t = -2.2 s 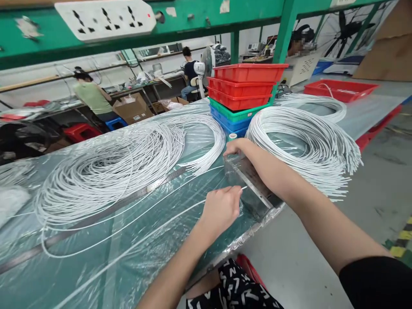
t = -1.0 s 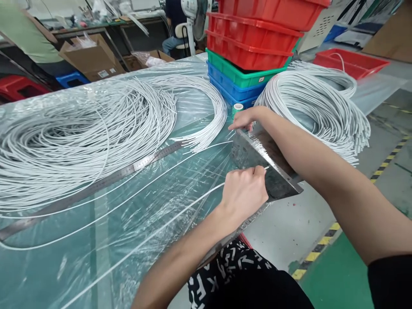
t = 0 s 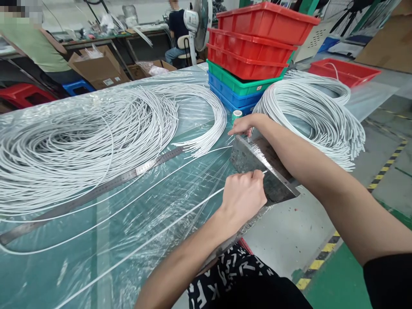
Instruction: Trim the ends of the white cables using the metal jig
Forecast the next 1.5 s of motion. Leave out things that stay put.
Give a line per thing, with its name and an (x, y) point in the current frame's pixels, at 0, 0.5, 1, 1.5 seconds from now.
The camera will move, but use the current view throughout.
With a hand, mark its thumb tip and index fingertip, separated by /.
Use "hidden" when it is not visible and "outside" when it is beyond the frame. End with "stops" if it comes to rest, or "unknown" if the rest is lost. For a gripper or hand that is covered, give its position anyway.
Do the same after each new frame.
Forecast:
white cable: (158, 234) (157, 235) (157, 234) (152, 226)

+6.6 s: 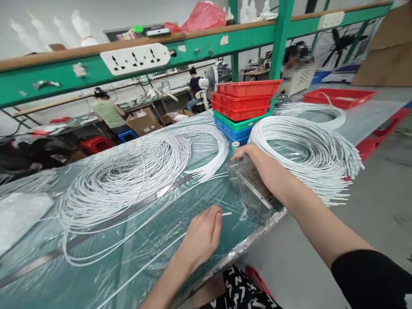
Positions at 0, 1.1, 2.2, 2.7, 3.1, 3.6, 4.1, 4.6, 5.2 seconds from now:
white cable: (158, 255) (189, 222) (187, 223) (187, 223) (188, 222) (188, 223) (187, 225) (191, 226) (175, 221)
left hand: (221, 214)/(225, 220) (240, 192)/(241, 195) (240, 191)/(242, 195) (240, 192)/(242, 196) (240, 191)/(242, 196) (240, 192)/(241, 196) (240, 192)/(242, 195) (241, 193)/(243, 197) (211, 173)/(212, 177)

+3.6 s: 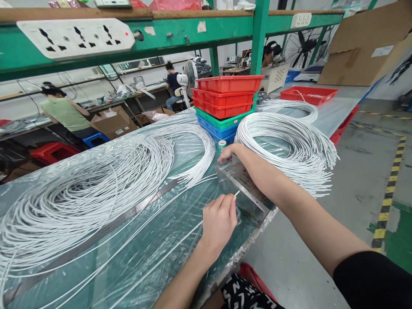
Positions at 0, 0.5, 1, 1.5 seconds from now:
white cable: (175, 246) (174, 249) (179, 250) (158, 248)
left hand: (233, 199)/(235, 203) (233, 199)/(235, 202) (234, 200)/(236, 203) (198, 181)/(200, 185)

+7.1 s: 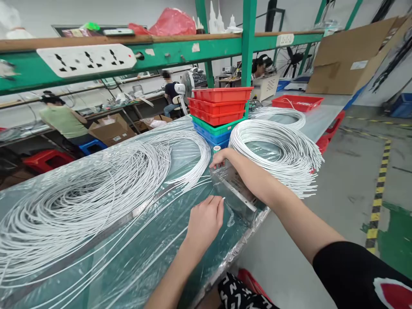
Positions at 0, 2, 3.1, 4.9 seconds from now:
white cable: (161, 252) (170, 245) (168, 246) (171, 248)

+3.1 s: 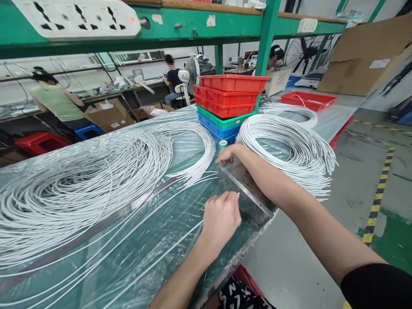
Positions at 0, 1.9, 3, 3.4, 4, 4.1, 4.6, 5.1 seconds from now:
white cable: (170, 249) (174, 251) (174, 253) (174, 253) (169, 245) (157, 243) (115, 276) outside
left hand: (234, 197)/(234, 206) (237, 200)/(239, 209) (237, 201)/(240, 210) (238, 200)/(240, 210) (230, 191)/(230, 200) (215, 181)/(217, 189) (190, 175)/(191, 174) (187, 176)/(186, 176)

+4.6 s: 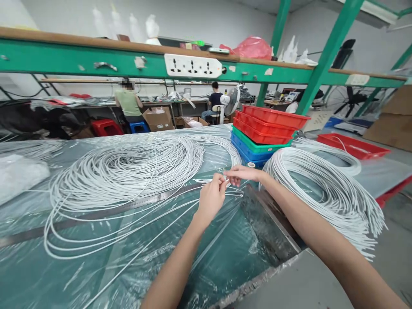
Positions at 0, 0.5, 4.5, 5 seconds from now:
white cable: (152, 241) (114, 276) hidden hidden
white cable: hidden hidden (81, 308) (199, 242)
left hand: (225, 181)/(225, 180) (221, 181)/(219, 182) (173, 286)/(182, 271) (266, 228)/(265, 231)
right hand: (223, 172)/(229, 182) (225, 171)/(236, 175) (238, 181)/(244, 182) (239, 179)/(242, 181)

